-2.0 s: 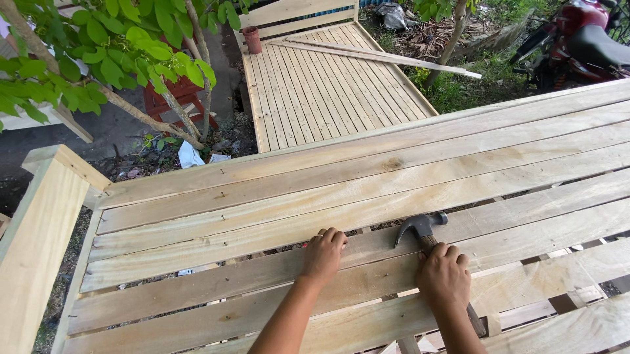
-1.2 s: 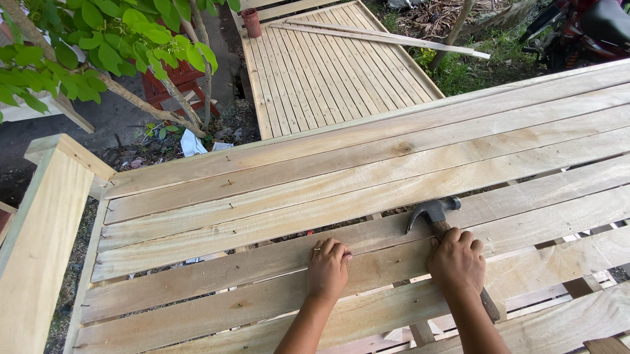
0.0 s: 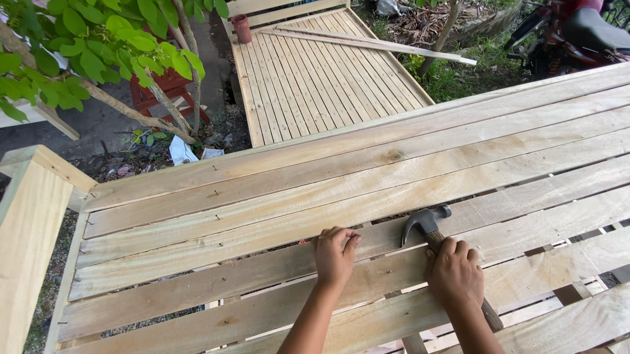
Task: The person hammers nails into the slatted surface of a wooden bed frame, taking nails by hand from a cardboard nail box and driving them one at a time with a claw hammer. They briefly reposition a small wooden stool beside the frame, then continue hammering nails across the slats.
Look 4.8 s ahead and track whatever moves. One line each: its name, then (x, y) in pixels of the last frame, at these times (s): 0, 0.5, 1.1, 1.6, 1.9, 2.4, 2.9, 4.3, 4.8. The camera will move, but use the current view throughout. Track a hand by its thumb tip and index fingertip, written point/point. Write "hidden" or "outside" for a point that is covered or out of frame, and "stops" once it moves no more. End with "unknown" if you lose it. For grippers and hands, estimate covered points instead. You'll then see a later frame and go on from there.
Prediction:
claw hammer with wooden handle: (439, 246) (437, 255) (431, 257) (434, 261) (431, 259) (403, 266) (398, 260) outside outside
small steel nail: (354, 235) (366, 241) (364, 244) (368, 250) (366, 249) (369, 248) hidden (373, 246) (373, 246)
left hand: (358, 237)/(354, 239) (371, 241)/(367, 242) (367, 245)/(363, 244) (372, 252)/(366, 250) (370, 249)/(365, 248) (374, 250)/(371, 248) (346, 242)/(349, 216) outside outside
right hand: (426, 250)/(446, 247) (423, 257)/(443, 254) (418, 258)/(437, 254) (420, 263)/(441, 260) (419, 260)/(438, 256) (395, 268)/(408, 274) (390, 262)/(405, 265) outside outside

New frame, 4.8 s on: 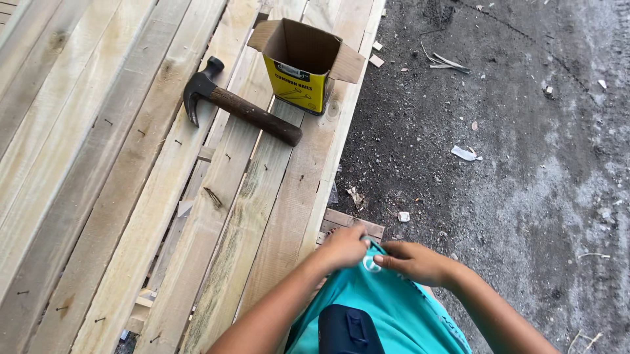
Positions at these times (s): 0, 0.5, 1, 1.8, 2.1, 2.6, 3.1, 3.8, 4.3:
left hand: (368, 244)/(366, 239) (253, 341)/(300, 314) (185, 196)/(185, 191) (227, 196)/(214, 185) (92, 132)/outside outside outside unknown
right hand: (377, 259)/(377, 258) (472, 207)/(447, 211) (313, 238)/(317, 230) (277, 157)/(265, 119) (155, 146)/(121, 77) outside outside outside outside

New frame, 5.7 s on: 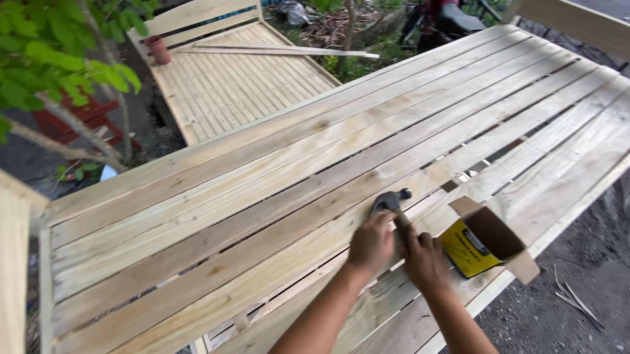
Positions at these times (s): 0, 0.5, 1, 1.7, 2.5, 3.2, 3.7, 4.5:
claw hammer with wooden handle: (404, 226) (415, 230) (415, 230) (401, 222) (356, 162) stops
small steel nail: hidden hidden hidden (356, 218) (316, 195) (287, 179) (301, 170) (305, 172)
left hand: (389, 229)/(394, 215) (472, 264)/(467, 263) (485, 253)/(486, 247) (366, 218)/(361, 212) (286, 179)/(283, 176) (290, 180)/(289, 180) (305, 169)/(303, 171) (307, 170)/(305, 172)
right hand: (408, 253)/(411, 232) (399, 265)/(408, 234) (400, 259)/(411, 230) (393, 237)/(408, 227) (359, 183)/(370, 176) (360, 185)/(371, 174) (358, 184)/(370, 176) (359, 183)/(373, 179)

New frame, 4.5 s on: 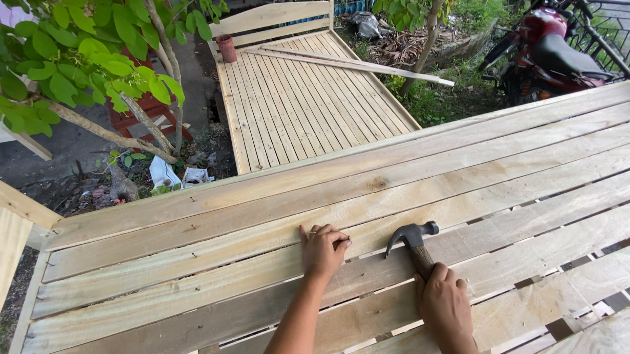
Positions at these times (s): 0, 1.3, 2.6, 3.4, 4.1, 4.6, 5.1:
claw hammer with wooden handle: (424, 264) (384, 256) outside outside (417, 288) (378, 229) (394, 231)
small steel nail: hidden hidden hidden hidden (368, 259) (314, 206) (332, 204)
left hand: (350, 241)/(347, 241) (323, 232)/(320, 204) outside outside (358, 261)/(356, 251) (317, 205)/(315, 204) (336, 212)/(331, 208)
right hand: (418, 275)/(438, 273) (377, 268)/(388, 272) outside outside (402, 295)/(407, 301) (370, 232)/(382, 239) (390, 231)/(387, 243)

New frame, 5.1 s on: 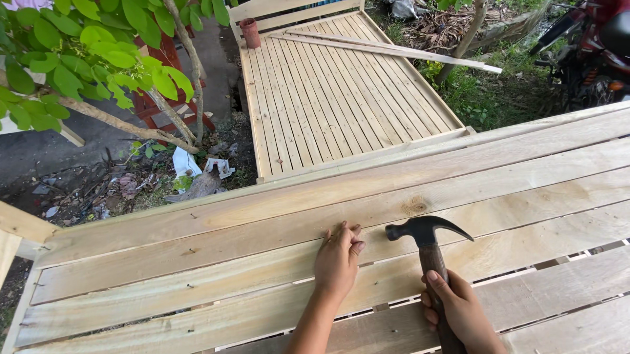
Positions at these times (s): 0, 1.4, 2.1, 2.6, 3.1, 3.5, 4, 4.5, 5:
claw hammer with wooden handle: (434, 269) (430, 263) (400, 267) (416, 260) (413, 254) (408, 257) (480, 329) outside outside
left hand: (362, 241)/(356, 234) (368, 238)/(360, 238) (369, 243)/(359, 243) (346, 250)/(340, 238) (344, 268)/(333, 240) (345, 268)/(333, 241) (343, 267)/(334, 238) outside outside
right hand: (429, 271)/(425, 283) (426, 263)/(419, 278) (397, 282)/(413, 281) (407, 272)/(424, 276) (403, 272)/(418, 261) (397, 275)/(414, 267) (461, 330)/(473, 333) outside outside

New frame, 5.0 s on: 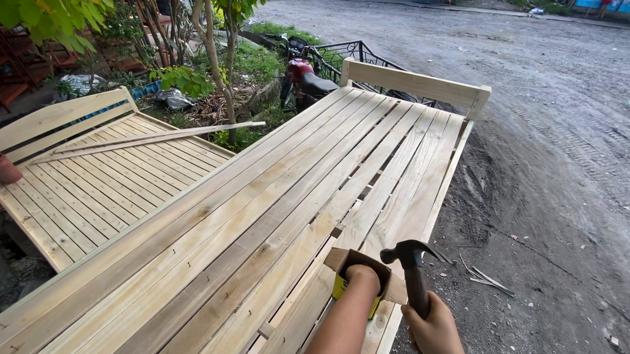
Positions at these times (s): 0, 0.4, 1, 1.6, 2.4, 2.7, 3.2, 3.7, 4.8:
claw hammer with wooden handle: (416, 290) (411, 295) (372, 255) (234, 238) (207, 227) (219, 225) (214, 227) (216, 228) (193, 224)
small steel nail: hidden hidden hidden hidden (143, 233) (153, 235) (152, 233) (157, 233) (161, 232)
left hand: (373, 286)/(373, 276) (369, 285)/(365, 280) (347, 259)/(349, 259) (198, 277)/(206, 286) (142, 233)/(143, 233) (152, 240)/(151, 236) (154, 232)/(155, 231) (159, 232)/(157, 232) (161, 232)/(161, 232)
right hand: (401, 305)/(411, 302) (396, 309)/(404, 307) (354, 261)/(362, 261) (223, 247)/(231, 249) (199, 234)/(205, 239) (212, 234)/(213, 233) (208, 236)/(209, 235) (210, 238)/(212, 237) (190, 232)/(200, 229)

